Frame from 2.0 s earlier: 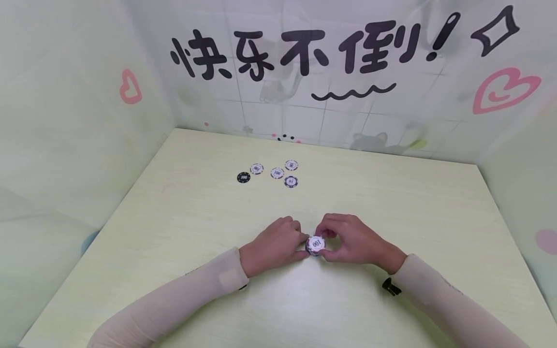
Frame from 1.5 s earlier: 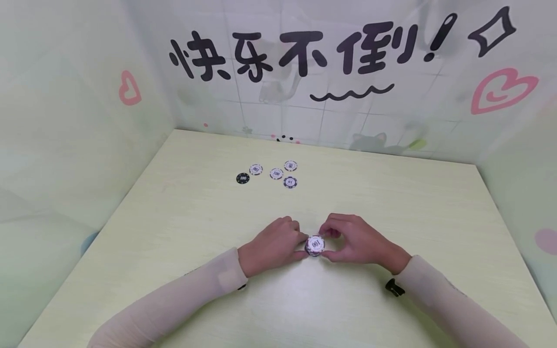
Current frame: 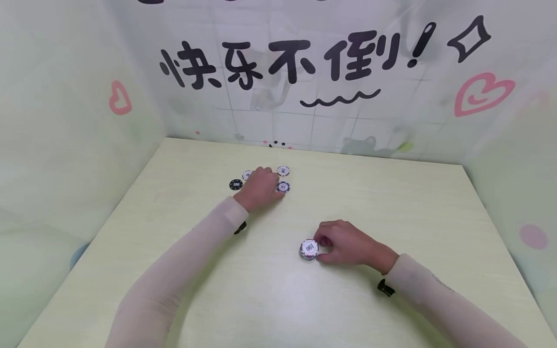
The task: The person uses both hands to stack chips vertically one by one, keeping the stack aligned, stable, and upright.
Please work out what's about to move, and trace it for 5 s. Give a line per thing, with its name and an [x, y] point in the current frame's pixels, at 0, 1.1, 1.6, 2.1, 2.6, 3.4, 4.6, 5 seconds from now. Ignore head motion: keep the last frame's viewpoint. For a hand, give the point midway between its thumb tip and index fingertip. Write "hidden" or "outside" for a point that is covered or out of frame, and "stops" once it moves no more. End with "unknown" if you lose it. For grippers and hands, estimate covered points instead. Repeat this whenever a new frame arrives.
blue-rimmed poker chip: [283, 187] [282, 187] [282, 188] [283, 192] [286, 198] [293, 210] [308, 242] [310, 246]
left hand: [271, 192] [269, 192] [270, 194] [271, 196] [275, 200] [282, 213] [297, 246] [299, 248]

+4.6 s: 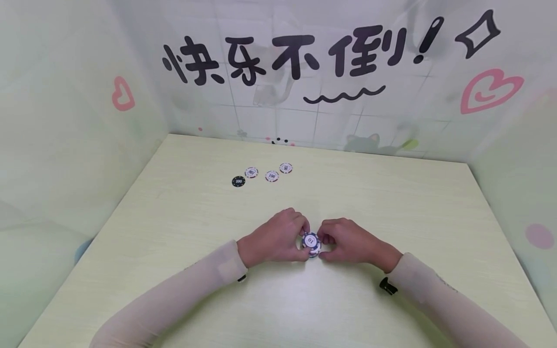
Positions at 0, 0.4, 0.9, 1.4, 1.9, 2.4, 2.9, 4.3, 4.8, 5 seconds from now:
black 100 poker chip: [238, 181] [238, 181] [238, 181] [238, 181] [238, 181] [238, 181] [238, 181] [246, 182] [255, 184] [260, 186]
left hand: [299, 243] [301, 245] [301, 245] [294, 232] [277, 207] [251, 188] [232, 180] [235, 189] [247, 185] [251, 187]

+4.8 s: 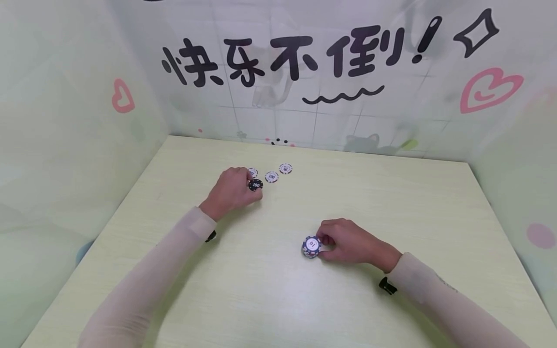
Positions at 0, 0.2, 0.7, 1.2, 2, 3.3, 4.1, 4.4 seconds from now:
black 100 poker chip: [255, 185] [260, 187] [269, 194] [281, 205] [295, 224] [311, 241] [312, 241] [312, 248]
left hand: [246, 186] [250, 188] [261, 196] [272, 207] [285, 226] [302, 243] [303, 243] [298, 233]

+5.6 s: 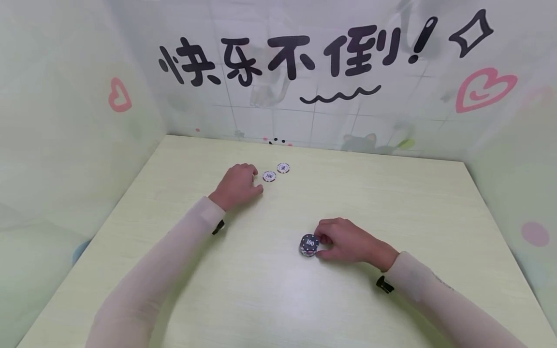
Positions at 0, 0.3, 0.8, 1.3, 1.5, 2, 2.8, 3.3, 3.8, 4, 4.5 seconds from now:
white 100 poker chip: [249, 172] [249, 172] [248, 176] [249, 183] [258, 191] [292, 234] [307, 242] stops
left hand: [250, 181] [242, 178] [234, 181] [235, 191] [248, 194] [282, 236] [297, 242] [298, 242] [290, 221] [282, 204] [265, 180]

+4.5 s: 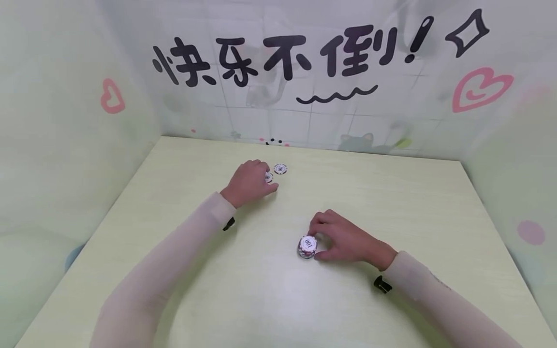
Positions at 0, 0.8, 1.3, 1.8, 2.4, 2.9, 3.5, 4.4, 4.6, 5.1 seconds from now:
white 100 poker chip: [269, 177] [267, 176] [267, 177] [271, 182] [276, 188] [279, 195] [289, 207] [307, 238] [309, 242] [309, 243]
left hand: [263, 181] [253, 181] [254, 183] [261, 184] [266, 189] [269, 196] [278, 210] [297, 240] stops

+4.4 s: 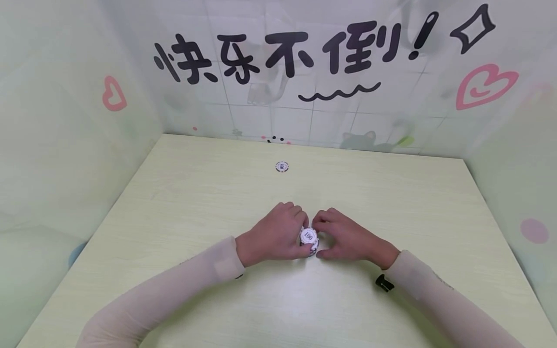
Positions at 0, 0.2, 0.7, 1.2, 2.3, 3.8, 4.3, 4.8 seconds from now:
white 50 poker chip: [282, 166] [282, 166] [282, 166] [282, 166] [282, 166] [301, 184] [314, 194] [315, 199]
left hand: [299, 238] [299, 240] [300, 241] [292, 247] stops
right hand: [306, 243] [305, 243] [306, 245] [306, 221] [282, 170] [294, 185] [306, 195] [308, 202]

